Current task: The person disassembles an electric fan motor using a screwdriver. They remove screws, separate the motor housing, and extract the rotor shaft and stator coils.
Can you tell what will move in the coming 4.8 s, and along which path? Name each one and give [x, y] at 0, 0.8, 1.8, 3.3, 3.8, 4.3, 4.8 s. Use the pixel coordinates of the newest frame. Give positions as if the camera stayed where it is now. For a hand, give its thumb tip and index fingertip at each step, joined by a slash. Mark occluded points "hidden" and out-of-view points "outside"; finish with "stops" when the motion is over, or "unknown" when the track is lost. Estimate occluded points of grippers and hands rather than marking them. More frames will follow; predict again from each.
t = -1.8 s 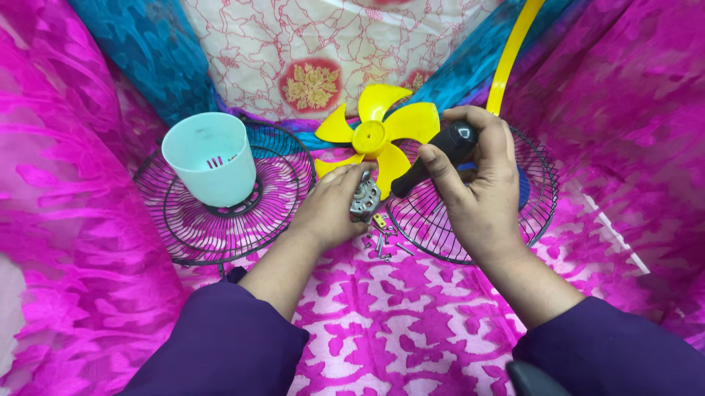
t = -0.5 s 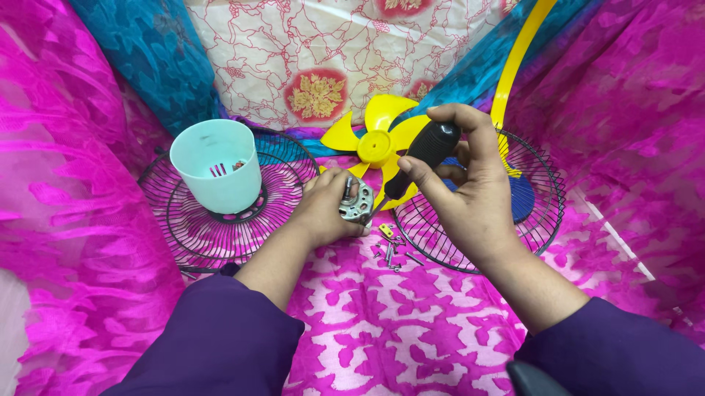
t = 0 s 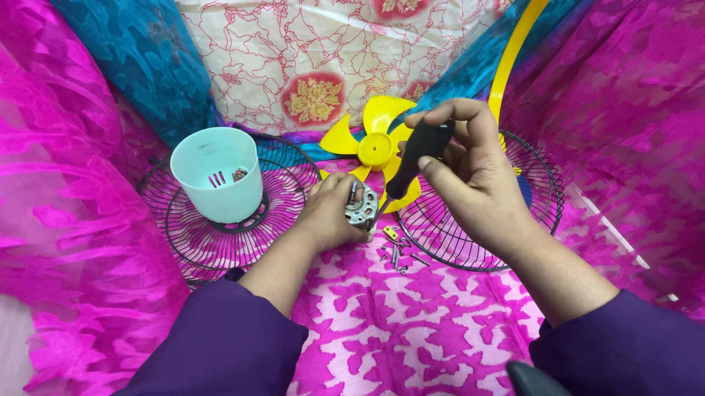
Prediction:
black-handled screwdriver: [409, 168] [413, 170] [402, 180] [412, 180] [411, 187] [442, 195] [434, 198]
right hand: [422, 164]/[435, 118] [421, 151]/[452, 100] [398, 173]/[425, 114] [430, 172]/[448, 125] [416, 195]/[442, 142] [462, 191]/[505, 154] [450, 196]/[483, 148]

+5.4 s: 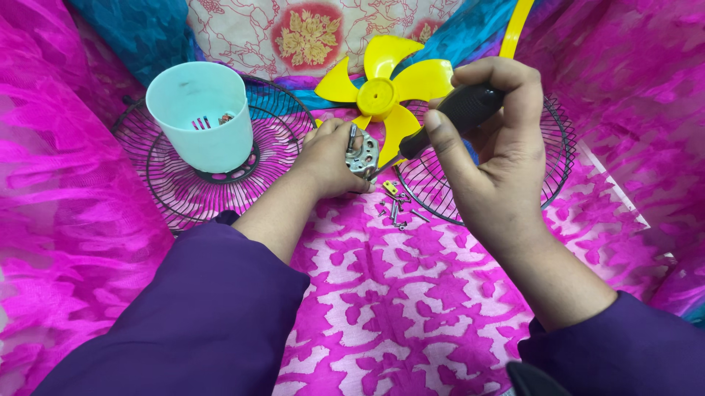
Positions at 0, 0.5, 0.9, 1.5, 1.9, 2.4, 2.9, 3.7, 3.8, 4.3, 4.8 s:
black-handled screwdriver: [427, 135] [401, 113] [413, 111] [390, 118] [388, 113] [395, 112] [400, 109] [405, 106] [405, 108] [403, 111] [409, 109]
right hand: [433, 118]/[466, 77] [401, 81]/[415, 41] [406, 70]/[445, 43] [398, 33]/[363, 54] [383, 39]/[409, 12] [394, 48]/[387, 23] [410, 41]/[410, 29] [441, 49]/[429, 20] [430, 43]/[431, 19] [422, 50]/[430, 26] [428, 42]/[433, 17]

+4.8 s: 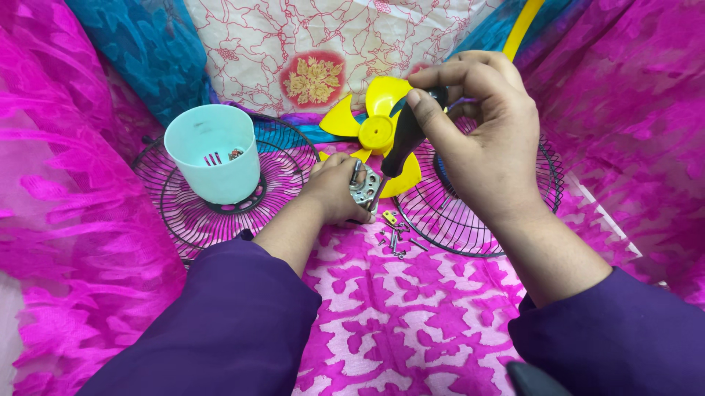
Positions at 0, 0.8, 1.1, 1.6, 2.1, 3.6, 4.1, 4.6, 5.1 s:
right hand: [415, 93]/[418, 73] [413, 105]/[424, 84] [431, 102]/[424, 82] [412, 97]/[421, 78] [413, 97]/[420, 80] [437, 103]/[432, 69] [442, 111]/[426, 86] [427, 108]/[424, 81] [427, 108]/[423, 79]

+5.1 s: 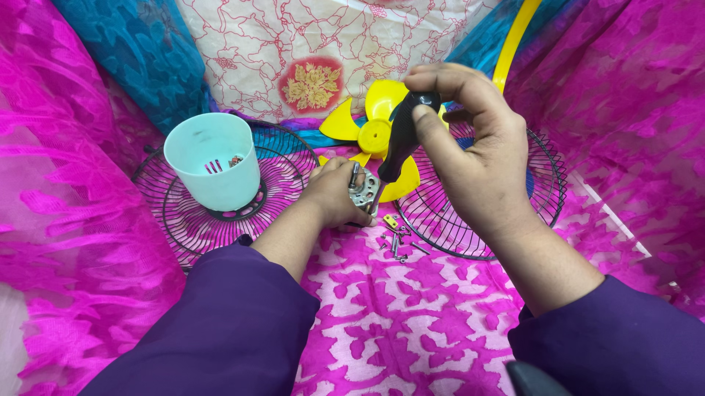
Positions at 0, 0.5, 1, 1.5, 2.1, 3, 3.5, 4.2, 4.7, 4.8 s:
right hand: [424, 114]/[418, 85] [427, 107]/[427, 81] [420, 106]/[432, 85] [431, 113]/[432, 85] [414, 103]/[420, 77] [436, 109]/[421, 77] [423, 112]/[427, 83] [423, 107]/[421, 84] [425, 109]/[422, 84] [439, 108]/[430, 78]

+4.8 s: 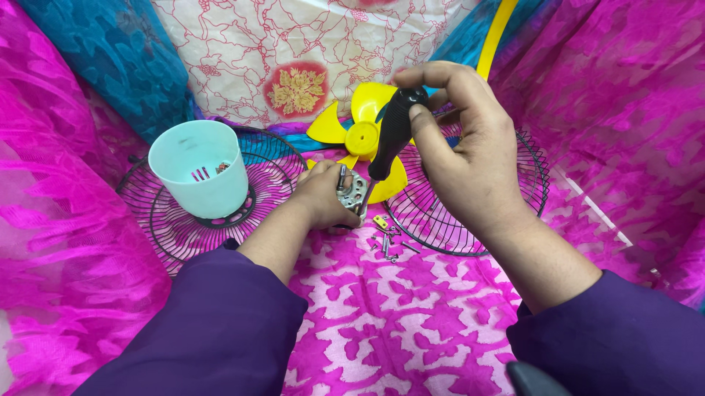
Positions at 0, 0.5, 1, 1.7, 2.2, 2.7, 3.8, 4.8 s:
black-handled screwdriver: [388, 151] [393, 151] [393, 152] [393, 154] [389, 158] [388, 157] [404, 261] [403, 266]
right hand: [418, 111]/[408, 82] [417, 114]/[418, 88] [422, 114]/[414, 86] [407, 118]/[410, 90] [397, 117]/[404, 96] [389, 122]/[402, 91] [442, 250]/[464, 228] [365, 229]/[356, 231]

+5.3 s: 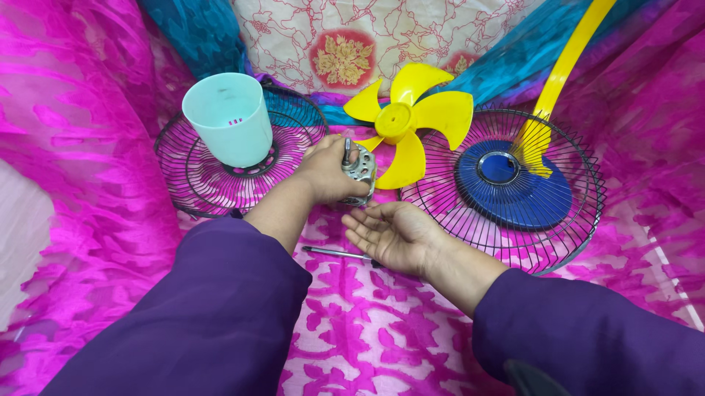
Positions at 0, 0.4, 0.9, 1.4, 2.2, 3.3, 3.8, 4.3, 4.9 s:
left hand: [365, 193]/[349, 160] [359, 192]/[340, 160] [354, 192]/[336, 160] [355, 191]/[335, 161] [357, 186]/[343, 148] [358, 188]/[344, 146] [357, 187]/[342, 140] [356, 187]/[342, 145] [355, 187]/[342, 145]
right hand: [369, 211]/[361, 209] [365, 208]/[358, 207] [366, 213]/[358, 205] [370, 213]/[358, 202] [367, 206]/[364, 196] [345, 246]/[355, 211] [346, 250]/[369, 201] [337, 236]/[365, 200] [341, 240]/[363, 199]

